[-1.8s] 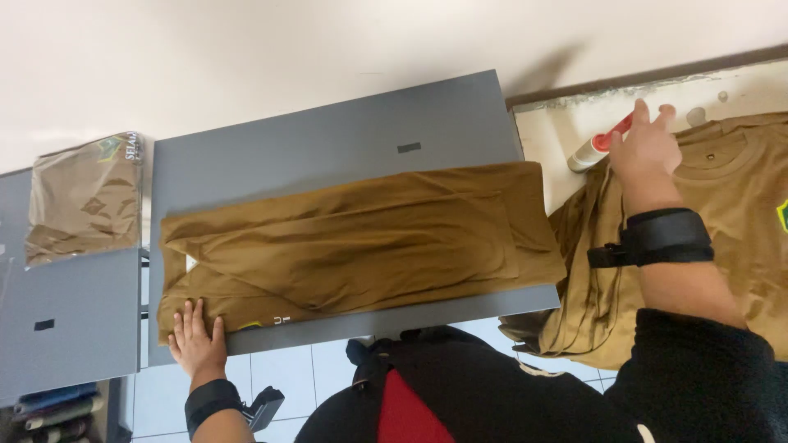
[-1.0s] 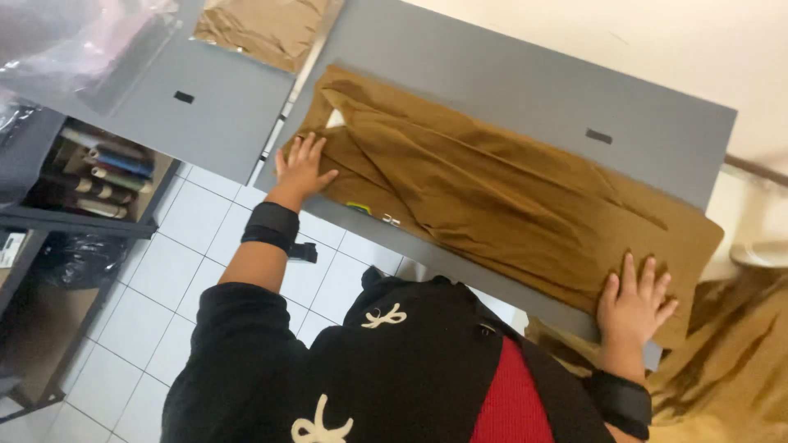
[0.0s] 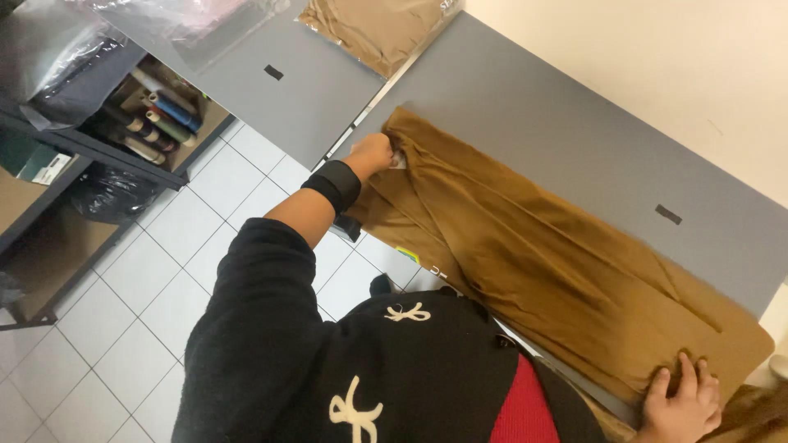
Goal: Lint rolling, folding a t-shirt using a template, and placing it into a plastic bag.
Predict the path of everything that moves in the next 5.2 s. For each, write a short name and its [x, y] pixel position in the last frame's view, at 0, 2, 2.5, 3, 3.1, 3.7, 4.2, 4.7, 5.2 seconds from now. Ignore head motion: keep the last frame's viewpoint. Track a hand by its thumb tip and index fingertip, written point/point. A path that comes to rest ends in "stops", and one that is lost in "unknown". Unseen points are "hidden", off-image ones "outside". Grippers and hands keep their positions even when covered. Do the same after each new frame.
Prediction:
brown t-shirt: [554, 265] hidden hidden [578, 259] [557, 267] [523, 251] [572, 240] [551, 242] [551, 233]
white cardboard folding template: [398, 160] [310, 121] [267, 61] [257, 36] [266, 47] stops
left hand: [396, 161]/[385, 158] outside [264, 70]/[251, 50] [267, 87]/[247, 43] [278, 98]/[262, 53] [428, 214]/[409, 180] [475, 183]/[469, 139] [473, 169]/[473, 134] [503, 285]/[536, 250]

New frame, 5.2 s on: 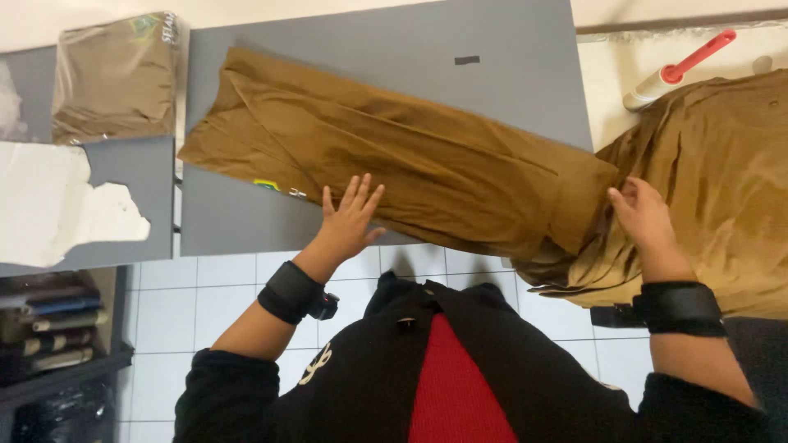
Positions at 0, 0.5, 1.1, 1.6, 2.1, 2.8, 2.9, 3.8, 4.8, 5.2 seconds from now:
brown t-shirt: [400, 160] [359, 159] [362, 174] [368, 183] [328, 164] [339, 156] [349, 159] [399, 169] [445, 199] [415, 181]
left hand: [384, 235]/[380, 188] [419, 256]/[417, 194] [439, 242]/[461, 222] [452, 257]/[465, 223] [355, 225]/[352, 215] [347, 215]/[330, 205] [354, 219]/[335, 208] [417, 296]/[416, 255] [369, 233]/[377, 225] [357, 202]/[326, 180]
right hand: [609, 192]/[627, 180] [545, 159]/[556, 153] [533, 161]/[538, 145] [517, 100]/[507, 88] [397, 103]/[403, 84] [451, 149]/[454, 143] [459, 156]/[471, 156] [513, 212]/[488, 187] [473, 124]/[460, 123] [433, 123]/[423, 97]

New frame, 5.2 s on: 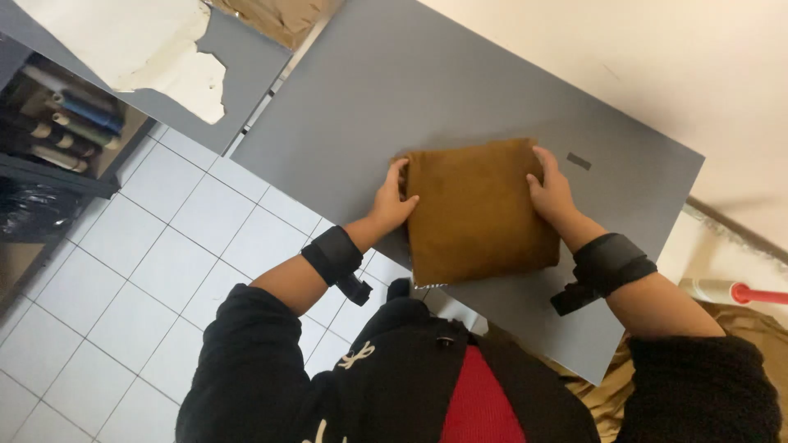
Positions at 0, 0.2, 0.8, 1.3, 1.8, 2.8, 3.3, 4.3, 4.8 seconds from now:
brown t-shirt: [478, 212] [475, 208] [493, 220] [534, 146] [508, 167] [491, 216] [479, 204] [403, 171] [403, 163]
left hand: [416, 195]/[402, 159] [412, 203]/[407, 166] [394, 212]/[385, 179] [397, 239]/[393, 219] [420, 245]/[413, 229] [429, 267]/[437, 231] [433, 254]/[461, 238] [318, 165]/[351, 153] [318, 164]/[346, 147]
right hand: [528, 173]/[536, 145] [527, 174]/[530, 153] [461, 290]/[453, 257] [590, 175]/[560, 153] [570, 232]/[578, 233] [473, 293]/[485, 259] [470, 284]/[470, 247] [458, 204]/[458, 191] [449, 117]/[462, 118]

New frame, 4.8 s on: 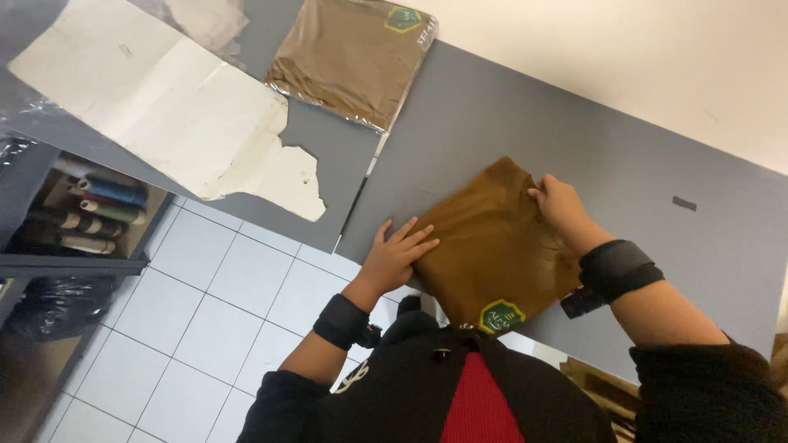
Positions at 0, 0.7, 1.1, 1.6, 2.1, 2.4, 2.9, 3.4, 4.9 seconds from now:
brown t-shirt: [492, 246] [499, 251] [544, 264] [548, 272] [557, 272] [602, 268] [588, 225] [618, 207] hidden
left hand: [405, 256]/[436, 239] [406, 261]/[438, 243] [482, 330]/[495, 298] [476, 306]/[493, 277] [513, 246]/[520, 203] [470, 237]/[482, 194] [361, 276]/[341, 244] [254, 228]/[228, 206] [263, 189]/[238, 171]
right hand: [530, 187]/[542, 186] [585, 264]/[602, 252] [585, 322]/[610, 304] [596, 331]/[603, 315] [547, 347]/[556, 301] [593, 346]/[599, 301] [595, 312]/[599, 263] [602, 226]/[592, 191] outside

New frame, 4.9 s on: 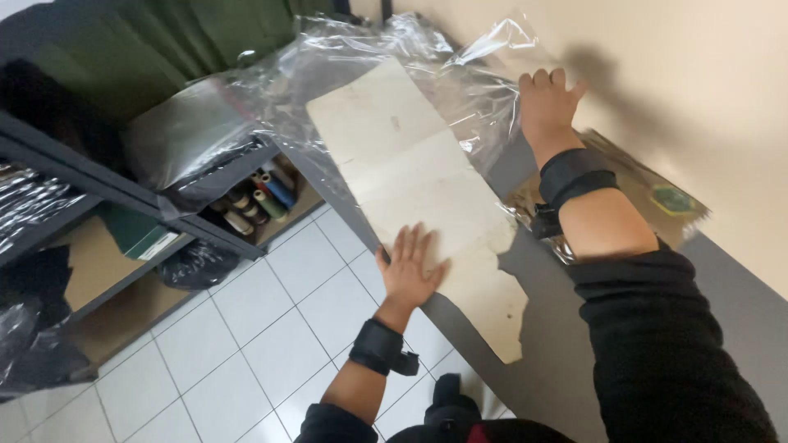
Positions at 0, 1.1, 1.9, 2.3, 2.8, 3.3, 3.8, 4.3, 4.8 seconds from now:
clear plastic bag: [492, 80] outside [649, 418] [687, 417] [657, 411] stops
left hand: [444, 267]/[428, 235] outside outside outside outside outside outside outside outside
right hand: [535, 100]/[529, 91] outside outside outside outside outside outside outside outside

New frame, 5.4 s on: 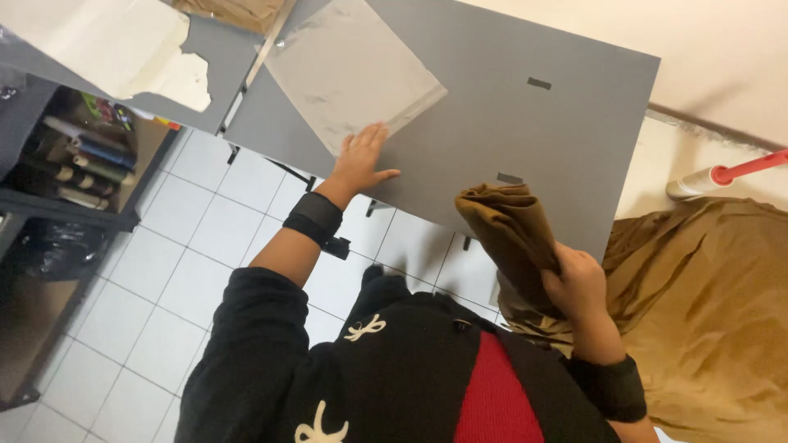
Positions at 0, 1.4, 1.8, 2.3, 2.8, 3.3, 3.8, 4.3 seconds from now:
brown t-shirt: [517, 244] [462, 290] [442, 229] [450, 230] [443, 208] [455, 167] [465, 157] [483, 136]
clear plastic bag: [355, 76] [420, 104] [411, 104] [414, 104] [416, 103] [417, 74] [400, 74] [417, 67]
left hand: [399, 182]/[390, 134] [396, 163]/[393, 158] [392, 152]/[391, 147] [396, 159]/[400, 150] [417, 147]/[431, 131] [406, 149]/[429, 131] [400, 131]/[424, 111] [448, 153]/[465, 124]
right hand: [545, 271]/[546, 242] [470, 314]/[484, 300] [451, 260]/[460, 246] [459, 256]/[470, 241] [454, 234]/[465, 217] [467, 177]/[470, 172] [477, 168]/[474, 162] [476, 158]/[494, 127]

